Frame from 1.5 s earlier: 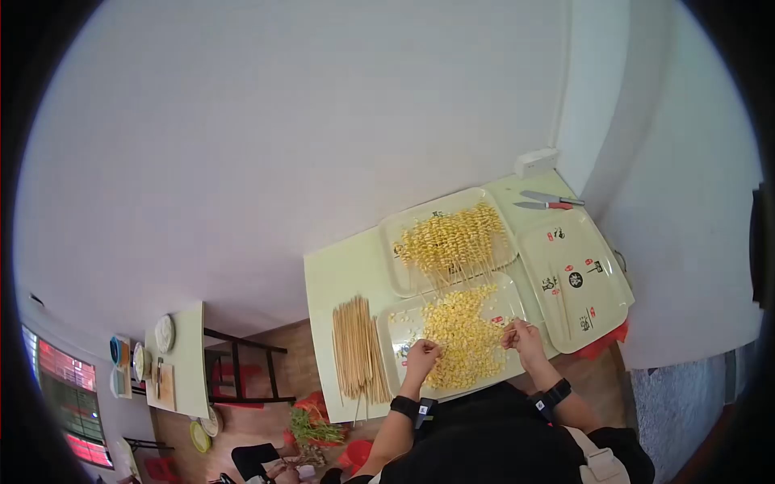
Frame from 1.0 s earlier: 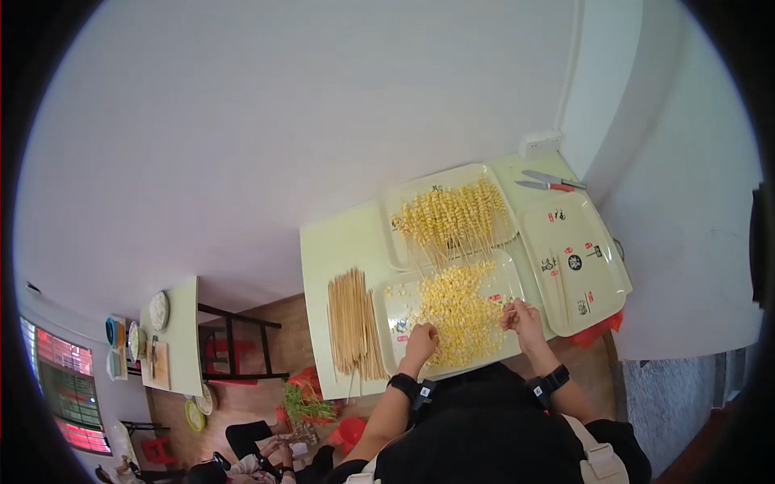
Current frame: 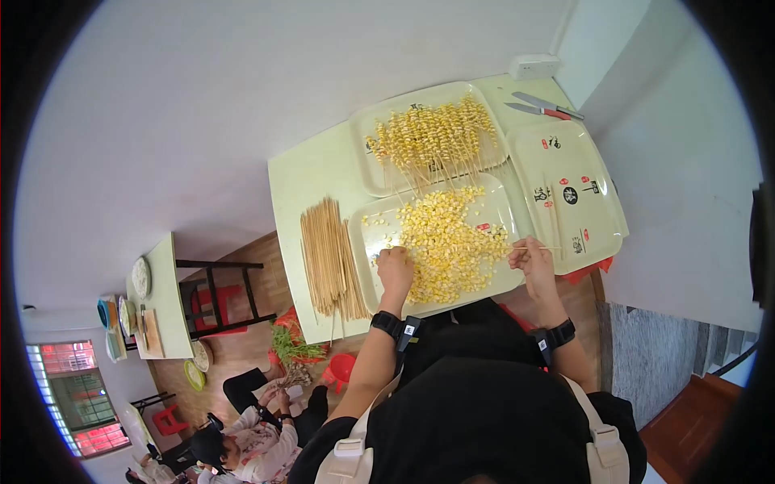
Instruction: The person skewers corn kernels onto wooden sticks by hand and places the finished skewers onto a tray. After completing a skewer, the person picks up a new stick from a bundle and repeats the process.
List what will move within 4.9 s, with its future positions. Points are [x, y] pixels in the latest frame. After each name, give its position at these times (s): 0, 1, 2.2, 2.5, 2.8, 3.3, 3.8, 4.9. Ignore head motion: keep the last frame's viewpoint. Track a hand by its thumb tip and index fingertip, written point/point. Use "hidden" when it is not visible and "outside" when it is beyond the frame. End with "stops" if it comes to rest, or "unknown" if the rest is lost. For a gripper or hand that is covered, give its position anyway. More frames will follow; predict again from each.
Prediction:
wooden skewer: [506, 250] [500, 248] [480, 249] [481, 249] [483, 252] [486, 255] [471, 249] [553, 207]
left hand: [408, 259]/[404, 252] [428, 244]/[430, 236] [403, 252]/[407, 252] [405, 253]/[409, 246] [413, 256]/[414, 249] [417, 257]/[419, 251] [394, 257]/[397, 253] [383, 261]/[384, 256]
right hand: [531, 238]/[517, 247] [533, 236]/[517, 245] [510, 239]/[496, 248] [514, 240]/[498, 249] [517, 242]/[503, 251] [513, 246]/[499, 254] [503, 239]/[491, 241] [547, 218]/[545, 218]

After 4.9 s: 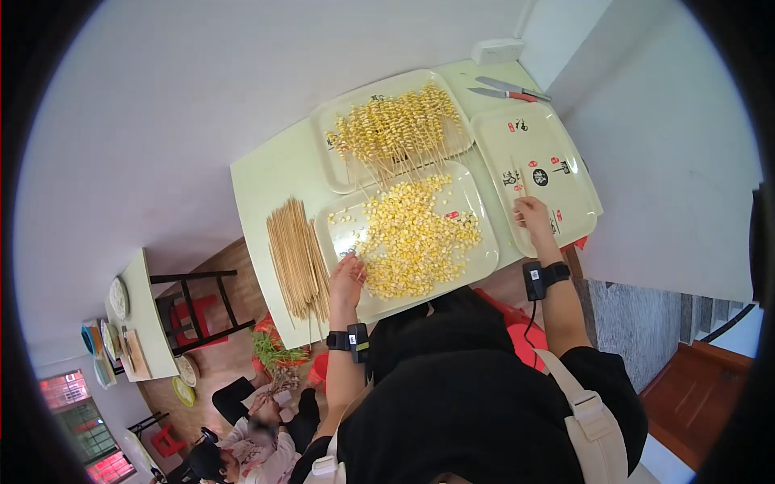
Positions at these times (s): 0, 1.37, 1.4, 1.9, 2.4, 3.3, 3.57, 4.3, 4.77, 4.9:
wooden skewer: [523, 191] [533, 214] [533, 214] [522, 223] [502, 228] [452, 246] [449, 246] [454, 251] [435, 248] [434, 241]
left hand: [352, 259]/[353, 253] [393, 254]/[390, 246] [394, 253]/[390, 245] [389, 258]/[383, 255] [402, 257]/[398, 252] [372, 246]/[376, 241] [368, 247]/[371, 240] [371, 250]/[376, 239] [389, 248]/[393, 241] [383, 245]/[389, 239]
right hand: [517, 203]/[516, 202] [548, 208]/[536, 208] [549, 208]/[537, 209] [539, 216]/[526, 218] [522, 218]/[510, 223] [459, 239]/[449, 245] [456, 242]/[446, 248] [465, 245]/[454, 251] [446, 243]/[435, 248] [455, 234]/[444, 239]

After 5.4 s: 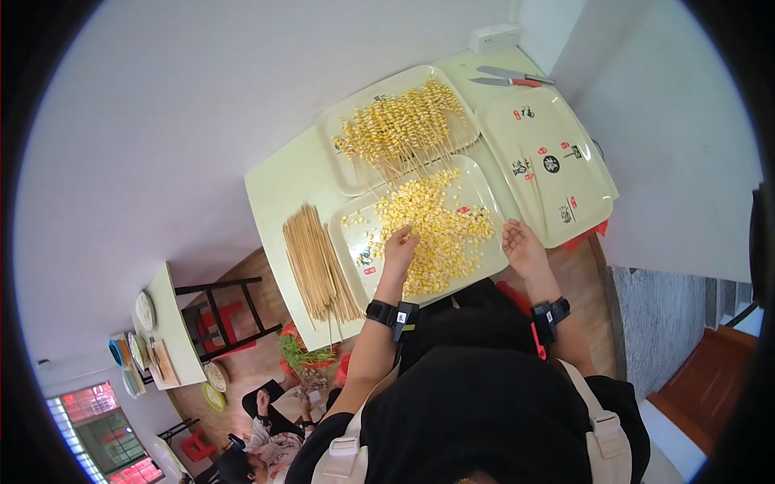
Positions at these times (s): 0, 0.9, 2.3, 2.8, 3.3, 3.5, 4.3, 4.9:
wooden skewer: [487, 231] [497, 238] [457, 235] [447, 234] [446, 236] [446, 236] [493, 239] [492, 240]
left hand: [418, 236]/[412, 228] [410, 249]/[410, 245] [388, 243]/[391, 238] [383, 245]/[383, 239] [386, 246]/[390, 241] [393, 245]/[397, 241] [431, 233]/[431, 228] [433, 233]/[431, 232]
right hand: [522, 221]/[511, 222] [531, 233]/[519, 232] [492, 225]/[481, 231] [487, 222]/[476, 228] [480, 227]/[470, 233] [479, 226]/[468, 233] [530, 234]/[519, 236] [529, 234]/[518, 237]

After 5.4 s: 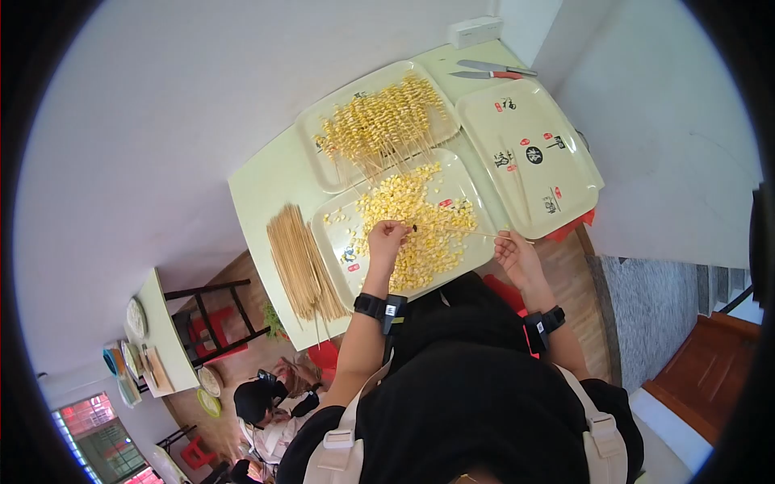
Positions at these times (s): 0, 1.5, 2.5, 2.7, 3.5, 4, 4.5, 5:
wooden skewer: [476, 236] [420, 227] [402, 242] [390, 236] [398, 244] [406, 242] [398, 242] [408, 241]
left hand: [403, 226]/[401, 226] [364, 247]/[366, 239] [375, 232]/[383, 226] [348, 230]/[353, 223] [358, 230]/[365, 227] [373, 231]/[373, 237] [341, 226]/[349, 218] [370, 229]/[379, 224]
right hand: [514, 231]/[502, 234] [458, 210]/[447, 219] [418, 251]/[410, 253] [423, 251]/[414, 253] [420, 252]/[411, 254] [424, 248]/[415, 248] stops

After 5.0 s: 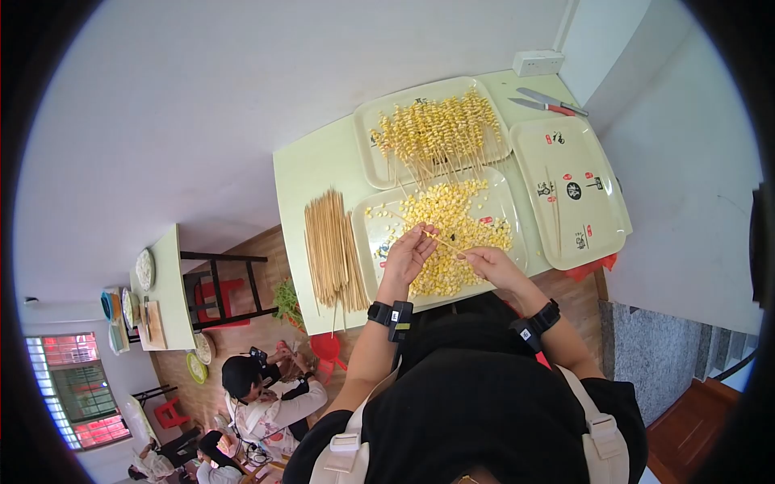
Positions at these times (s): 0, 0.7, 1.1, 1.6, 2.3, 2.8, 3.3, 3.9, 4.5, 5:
wooden skewer: [449, 247] [508, 241] [528, 250] [490, 237] [467, 237] [480, 245] [469, 245] [520, 253] [520, 250] [483, 238]
left hand: [415, 229]/[425, 225] [431, 229]/[432, 225] [443, 227]/[442, 223] [422, 226]/[422, 225] [397, 237]/[402, 228] [415, 242]/[420, 235] [432, 245]/[437, 240] [438, 242]/[436, 238] [424, 234]/[422, 232] [412, 234]/[417, 232]
right hand: [469, 257]/[459, 259] [550, 232]/[533, 233] [562, 254]/[548, 254] [537, 238]/[520, 242] [516, 233]/[501, 239] [529, 240]/[513, 245] [509, 238]/[494, 244] [551, 244]/[541, 250] [555, 245]/[544, 251] [519, 233]/[506, 240]

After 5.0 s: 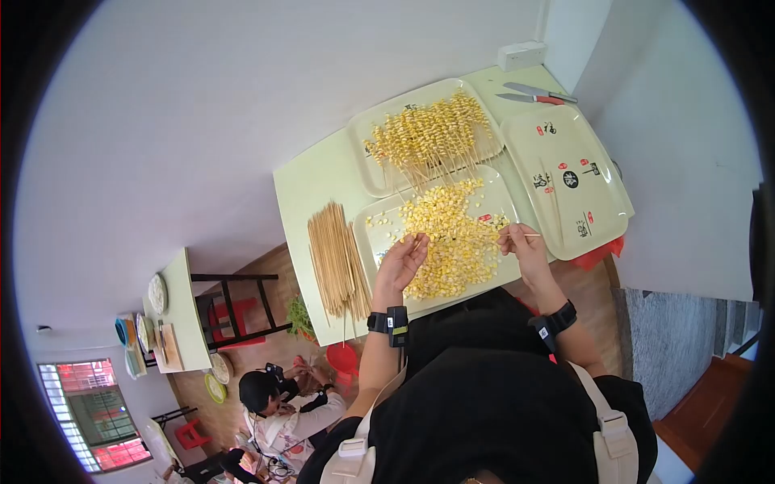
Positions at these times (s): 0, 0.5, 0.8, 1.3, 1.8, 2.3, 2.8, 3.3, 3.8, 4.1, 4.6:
wooden skewer: [480, 235] [479, 239] [479, 240] [485, 239] [478, 240] [462, 237] [467, 235] [479, 234] stops
left hand: [410, 238]/[415, 236] [409, 239]/[410, 235] [411, 237]/[412, 232] [415, 237]/[419, 230] [415, 229]/[413, 227] [428, 230]/[424, 226] [435, 234]/[433, 228] [414, 231]/[411, 225] stops
right hand: [514, 226]/[502, 234] [515, 231]/[503, 240] [517, 235]/[505, 244] [524, 235]/[511, 244] [515, 238]/[503, 243] [490, 242]/[480, 242] [499, 228]/[486, 234] [513, 229]/[499, 235] stops

